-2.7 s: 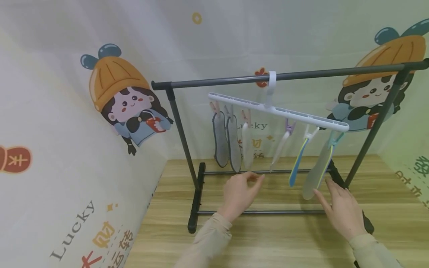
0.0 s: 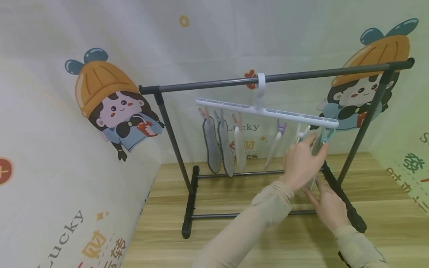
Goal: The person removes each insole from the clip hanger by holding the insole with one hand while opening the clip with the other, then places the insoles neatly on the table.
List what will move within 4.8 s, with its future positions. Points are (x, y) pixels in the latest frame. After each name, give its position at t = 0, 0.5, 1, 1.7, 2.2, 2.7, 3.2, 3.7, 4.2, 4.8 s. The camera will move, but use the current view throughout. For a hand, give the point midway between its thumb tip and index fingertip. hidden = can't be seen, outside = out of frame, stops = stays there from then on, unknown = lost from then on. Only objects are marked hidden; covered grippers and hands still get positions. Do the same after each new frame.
blue and grey insole: (314, 177) (316, 178) (320, 178) (319, 178) (316, 178) (314, 182) (315, 183) (320, 193) (327, 197) (327, 199)
left hand: (310, 138) (313, 133) (319, 139) (317, 144) (315, 144) (312, 147) (310, 145) (310, 147) (315, 148) (316, 148)
right hand: (298, 180) (299, 180) (302, 188) (300, 192) (298, 190) (298, 188) (299, 193) (308, 202) (316, 207) (315, 208)

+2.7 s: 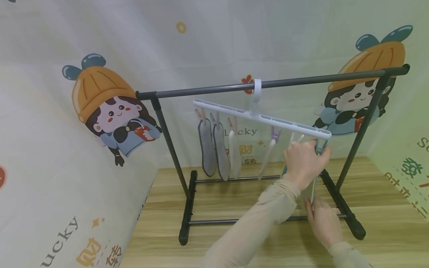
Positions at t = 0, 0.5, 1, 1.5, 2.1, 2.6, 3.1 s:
blue and grey insole: (310, 188) (312, 189) (317, 199) (324, 203) (324, 206) (330, 203) (340, 206)
left hand: (309, 151) (307, 150) (307, 151) (312, 153) (314, 152) (304, 153) (290, 151)
right hand: (296, 193) (297, 198) (306, 207) (314, 212) (313, 214) (322, 219) (336, 221)

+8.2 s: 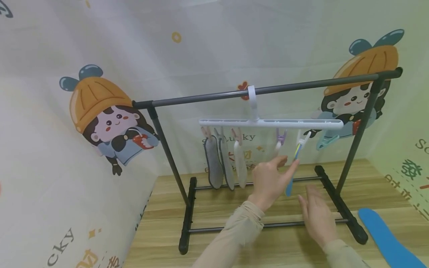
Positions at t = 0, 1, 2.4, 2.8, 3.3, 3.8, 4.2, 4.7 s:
blue and grey insole: (293, 170) (293, 170) (293, 170) (297, 174) (299, 174) (299, 174) (301, 178) (305, 184)
left hand: (283, 158) (287, 146) (295, 136) (296, 138) (295, 143) (295, 140) (295, 139) (295, 143)
right hand: (292, 186) (282, 180) (279, 179) (283, 179) (286, 179) (287, 179) (289, 183) (294, 191)

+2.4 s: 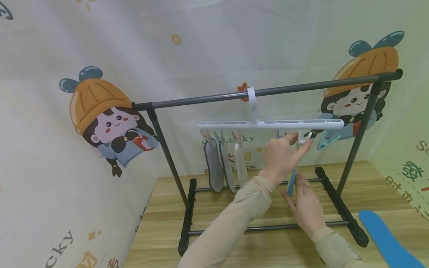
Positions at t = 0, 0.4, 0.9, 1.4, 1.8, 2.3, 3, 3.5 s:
blue and grey insole: (293, 176) (297, 176) (299, 176) (298, 176) (300, 180) (304, 186) (307, 185) (310, 186)
left hand: (295, 138) (295, 140) (294, 145) (294, 142) (295, 141) (295, 145) (294, 143) (289, 148)
right hand: (279, 181) (283, 181) (286, 181) (287, 181) (289, 184) (294, 193) (300, 195) (304, 196)

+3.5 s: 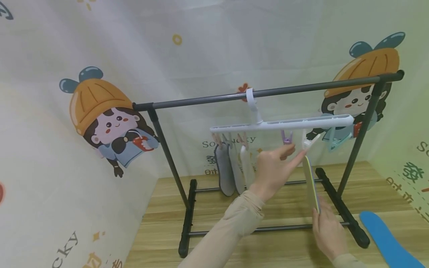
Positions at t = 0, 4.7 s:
blue and grey insole: (311, 187) (382, 233)
left hand: (290, 148) (252, 176)
right hand: (304, 197) (372, 228)

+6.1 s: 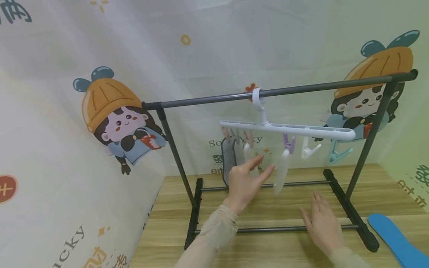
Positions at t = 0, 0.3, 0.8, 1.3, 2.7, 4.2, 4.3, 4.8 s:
white insole: (282, 172) (282, 172) (282, 172) (282, 172) (285, 169) (289, 175) (291, 175) (307, 185)
left hand: (260, 160) (262, 156) (266, 151) (271, 147) (284, 139) (278, 138) (278, 138) (279, 141)
right hand: (294, 195) (282, 185) (274, 177) (271, 171) (273, 169) (286, 177) (288, 179) (305, 188)

